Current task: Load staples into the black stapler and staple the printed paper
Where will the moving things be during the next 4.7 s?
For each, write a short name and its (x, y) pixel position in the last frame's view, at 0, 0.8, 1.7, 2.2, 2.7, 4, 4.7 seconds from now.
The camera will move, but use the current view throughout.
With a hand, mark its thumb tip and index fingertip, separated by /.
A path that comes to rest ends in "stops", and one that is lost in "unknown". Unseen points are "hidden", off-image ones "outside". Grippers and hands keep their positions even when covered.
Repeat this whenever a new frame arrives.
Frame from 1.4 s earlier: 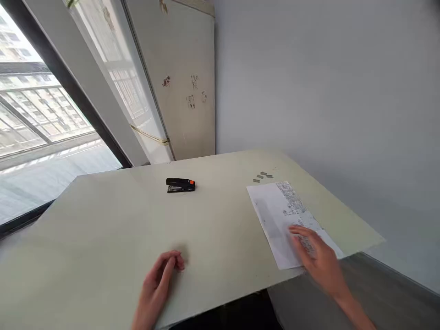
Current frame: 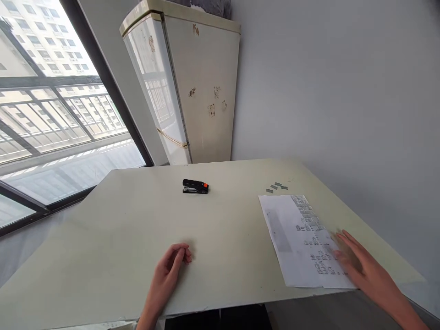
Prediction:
printed white paper: (302, 238) (302, 238) (302, 238) (303, 241) (234, 253) (196, 247) (196, 247)
bunch of staple strips: (276, 188) (276, 188) (276, 188) (276, 188) (276, 188) (226, 186) (215, 191)
left hand: (184, 250)/(190, 251) (183, 249)/(190, 252) (185, 250)/(191, 254) (183, 251)/(190, 254) (191, 255)/(196, 246) (179, 240)/(180, 227) (171, 235)/(172, 226)
right hand: (338, 254)/(337, 233) (335, 244)/(331, 224) (320, 238)/(323, 216) (297, 212)/(296, 196) (244, 242)/(242, 220) (224, 185)/(221, 183) (246, 198)/(243, 197)

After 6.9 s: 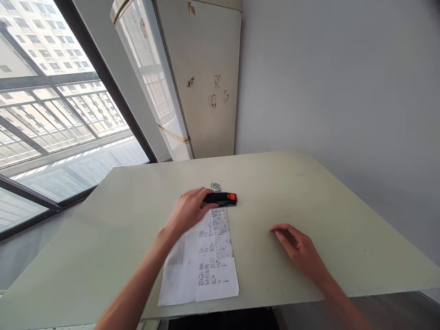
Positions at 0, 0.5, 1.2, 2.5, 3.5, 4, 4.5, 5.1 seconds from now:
black stapler: (219, 199) (267, 238) (266, 238) (269, 238) (270, 238) (270, 237) (269, 237) (269, 243)
left hand: (216, 203)/(214, 196) (268, 244)/(263, 235) (236, 251)/(238, 234) (221, 189)/(219, 190) (235, 242)/(238, 237) (237, 239)/(237, 238) (235, 248)/(239, 241) (255, 246)/(245, 238)
right hand: (277, 232)/(272, 233) (285, 224)/(278, 223) (284, 226)/(273, 226) (271, 239)/(270, 231) (272, 239)/(271, 231) (272, 239)/(271, 231) (272, 239)/(271, 231) (271, 242)/(271, 238)

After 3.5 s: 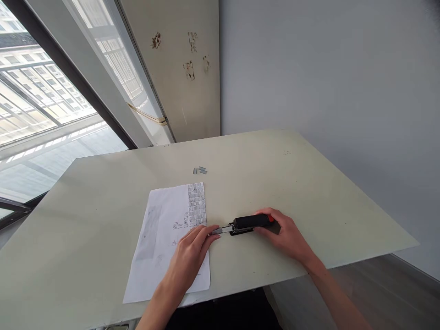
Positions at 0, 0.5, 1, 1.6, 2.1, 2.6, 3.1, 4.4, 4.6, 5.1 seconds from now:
black stapler: (254, 224) (254, 223) (254, 223) (254, 229) (253, 230) (254, 231) (254, 231) (242, 234) stops
printed white paper: (172, 238) (172, 238) (172, 238) (172, 238) (173, 239) (183, 247) (196, 249) (204, 266) stops
left hand: (216, 235)/(220, 229) (219, 232)/(220, 229) (217, 241)/(221, 232) (238, 236)/(229, 227) (195, 194)/(193, 192) (191, 191)/(187, 198) (198, 189)/(196, 198) (240, 282)/(242, 249) unknown
right hand: (256, 226)/(255, 217) (256, 226)/(255, 218) (256, 226)/(255, 217) (255, 229)/(255, 225) (255, 231)/(255, 226) (255, 234)/(255, 226) (255, 235)/(255, 227) (221, 213)/(223, 203) stops

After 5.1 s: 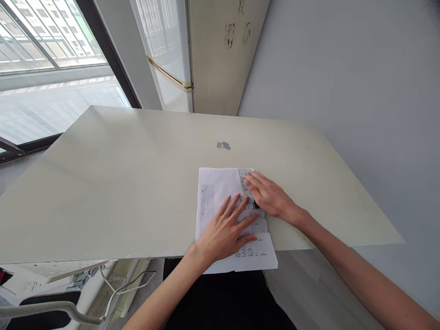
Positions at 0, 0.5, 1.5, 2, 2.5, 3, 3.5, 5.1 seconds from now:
black stapler: (261, 203) (260, 203) (264, 204) (262, 203) (261, 204) (261, 205) (277, 202) hidden
printed white paper: (232, 218) (232, 218) (232, 218) (232, 217) (233, 218) (233, 218) (233, 219) (293, 193)

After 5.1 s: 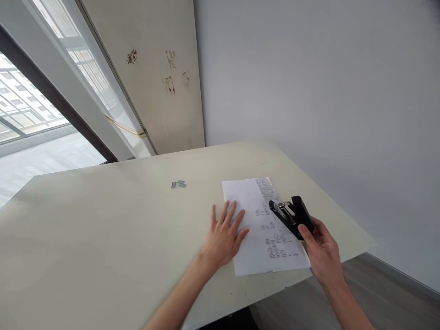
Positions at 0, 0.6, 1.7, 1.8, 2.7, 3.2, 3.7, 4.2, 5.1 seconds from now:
black stapler: hidden (247, 206) (197, 219) (197, 219) (173, 237) (183, 224) (184, 207) (156, 200) (155, 196)
printed white paper: (261, 225) (277, 219) stops
single staple strip: hidden hidden hidden hidden hidden hidden hidden (139, 232) (251, 173)
left hand: (245, 231)/(246, 211) (223, 216)/(224, 204) (150, 214)/(158, 213) (142, 214)/(150, 212) (135, 217)/(141, 210) (132, 219)/(137, 214) (148, 224)/(148, 213) (130, 217)/(140, 212) (147, 211)/(152, 205)

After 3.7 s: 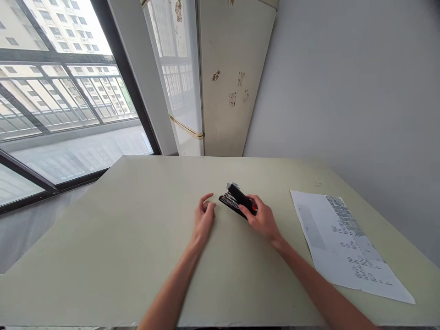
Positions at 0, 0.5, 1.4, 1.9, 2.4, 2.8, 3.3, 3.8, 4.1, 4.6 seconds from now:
black stapler: (239, 202) (215, 189) stops
printed white paper: (338, 242) (338, 242) (338, 242) (338, 242) (338, 242) (324, 236) (247, 263) (218, 260) (219, 265) (219, 265)
single staple strip: hidden (206, 211) (307, 186) (302, 185) stops
left hand: (216, 206)/(216, 197) (201, 197)/(209, 195) (214, 195)/(217, 191) (215, 195)/(217, 193) (217, 194)/(216, 206) (232, 221)/(229, 237) (230, 252)/(229, 233) (206, 251)/(203, 233) (206, 253)/(206, 238) (206, 252)/(204, 240)
right hand: (240, 205)/(242, 199) (219, 193)/(218, 187) (307, 187)/(307, 190) (306, 184)/(305, 186) (355, 236)/(350, 221) (344, 253)/(338, 232) (291, 262)/(284, 239) (299, 264)/(290, 252) (301, 263)/(293, 254) (302, 265)/(292, 257)

